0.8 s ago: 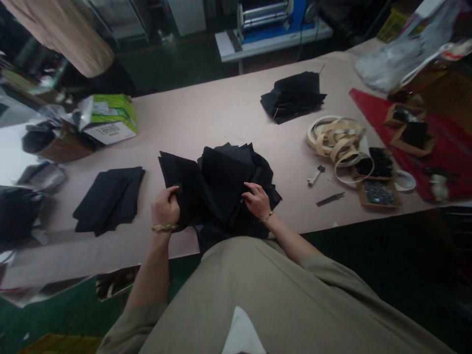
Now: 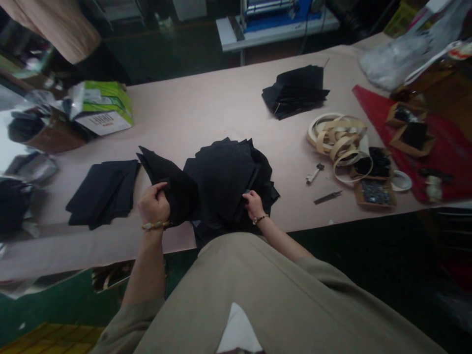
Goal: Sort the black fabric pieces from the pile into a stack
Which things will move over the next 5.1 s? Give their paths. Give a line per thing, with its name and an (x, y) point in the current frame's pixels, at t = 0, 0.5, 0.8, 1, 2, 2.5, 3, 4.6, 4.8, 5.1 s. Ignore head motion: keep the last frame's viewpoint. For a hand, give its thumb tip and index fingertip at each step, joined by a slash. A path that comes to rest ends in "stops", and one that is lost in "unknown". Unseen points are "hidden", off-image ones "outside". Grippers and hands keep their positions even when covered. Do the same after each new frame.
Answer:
bunch of black fabric pieces: (172, 187) (178, 186) (179, 186) (186, 191) (218, 188) (216, 185) (225, 188) (187, 186) (110, 186) outside
left hand: (162, 192)/(167, 183) (168, 190)/(173, 183) (168, 191)/(173, 183) (178, 192)/(186, 185) (219, 196)/(219, 192) (215, 193)/(215, 190) (226, 197)/(223, 192) (163, 179)/(154, 165) (83, 175)/(78, 180) (12, 168)/(18, 173)
right hand: (244, 193)/(248, 197) (245, 195)/(251, 191) (246, 195)/(251, 191) (239, 194)/(243, 188) (222, 203)/(221, 197) (231, 191)/(226, 187) (235, 188)/(233, 185) (221, 187)/(223, 184) (234, 190)/(237, 188) (252, 196)/(255, 196)

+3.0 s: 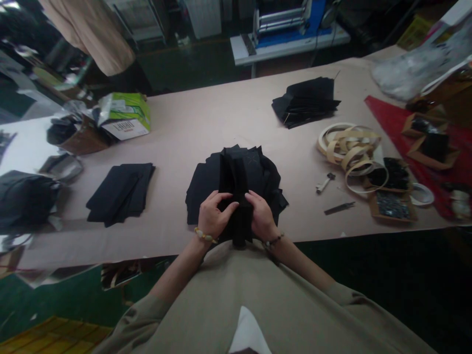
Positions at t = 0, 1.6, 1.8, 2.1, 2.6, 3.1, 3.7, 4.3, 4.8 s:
bunch of black fabric pieces: (235, 193) (198, 190) (129, 186) (4, 172) (199, 182) (232, 194) (214, 198) (105, 195) (121, 189)
left hand: (235, 202)/(233, 196) (176, 182)/(168, 168) (107, 175)/(102, 180) (50, 166)/(54, 171) (211, 193)/(212, 189) (236, 202)/(235, 195) (215, 213)/(212, 200) (86, 202)/(87, 193) (108, 190)/(110, 183)
right hand: (245, 193)/(242, 190) (231, 191)/(233, 189) (243, 195)/(245, 194) (260, 203)/(263, 202) (225, 200)/(227, 198) (240, 193)/(238, 193) (214, 199)/(219, 199) (83, 204)/(87, 201) (134, 183)/(139, 180)

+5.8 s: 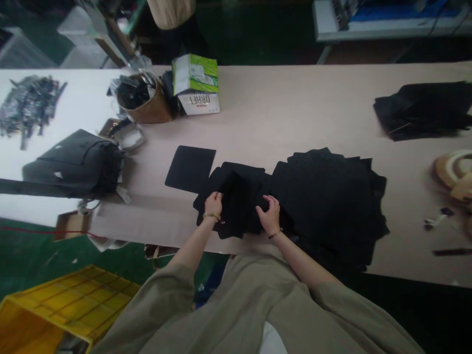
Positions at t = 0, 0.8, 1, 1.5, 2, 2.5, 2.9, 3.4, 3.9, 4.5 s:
bunch of black fabric pieces: (229, 202) (187, 204) (186, 206) (188, 199) (158, 190) (220, 204) (209, 194) (235, 201) (203, 173) (228, 196)
single black fabric piece: (190, 168) (188, 164) (177, 166) (172, 148) (226, 214) hidden hidden hidden hidden hidden
left hand: (218, 193)/(219, 193) (208, 205)/(209, 196) (208, 205)/(210, 195) (207, 206)/(209, 196) (168, 202)/(163, 194) (207, 200)/(204, 194) (222, 200)/(225, 198) (232, 215)/(233, 205) (208, 192)/(217, 188) (229, 205)/(230, 203)
right hand: (259, 206)/(263, 196) (204, 167)/(207, 165) (195, 164)/(197, 163) (188, 149)/(191, 150) (245, 215)/(247, 214) (241, 215)/(242, 210) (243, 214)/(247, 208) (233, 217)/(232, 212) (241, 211)/(246, 208) (235, 209)/(235, 207)

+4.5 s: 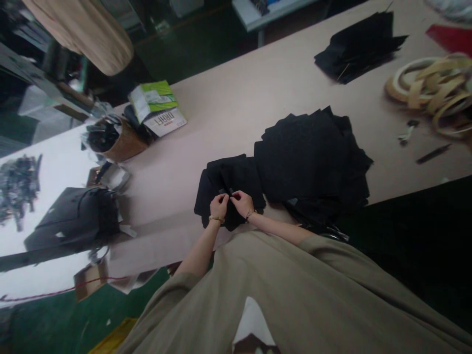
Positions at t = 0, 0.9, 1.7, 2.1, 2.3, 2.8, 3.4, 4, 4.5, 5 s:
bunch of black fabric pieces: (221, 189) (197, 186) (177, 177) (226, 191) (222, 190) (203, 186) (216, 194) (227, 197) (173, 203) (234, 191)
small stack of black fabric pieces: (230, 184) (230, 184) (230, 184) (230, 184) (230, 184) (230, 184) (230, 184) (230, 184) (232, 190) (217, 189)
left hand: (225, 197)/(226, 195) (216, 192)/(220, 191) (175, 181)/(175, 171) (237, 202)/(233, 195) (222, 197)/(220, 192) (217, 191)/(222, 188) (215, 190)/(215, 187) (240, 199)/(235, 197) (163, 199)/(154, 188) (233, 199)/(236, 197)
right hand: (232, 197)/(231, 196) (240, 198)/(241, 193) (238, 199)/(239, 193) (234, 198)/(234, 192) (233, 200)/(233, 192) (243, 196)/(243, 191) (242, 196)/(242, 189) (241, 198)/(241, 194) (253, 188)/(258, 179) (245, 196)/(243, 195)

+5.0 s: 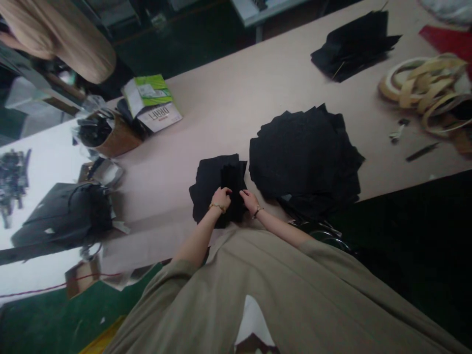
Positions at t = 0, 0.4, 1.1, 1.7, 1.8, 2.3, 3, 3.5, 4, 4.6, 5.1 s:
left hand: (228, 195)/(231, 193) (238, 197)/(234, 194) (225, 196)/(223, 188) (235, 198)/(233, 193) (231, 197)/(231, 193) (236, 198)/(233, 193) (230, 198)/(228, 192) (237, 201)/(232, 195) (229, 201)/(232, 197) (235, 203)/(233, 196) (236, 202)/(233, 198)

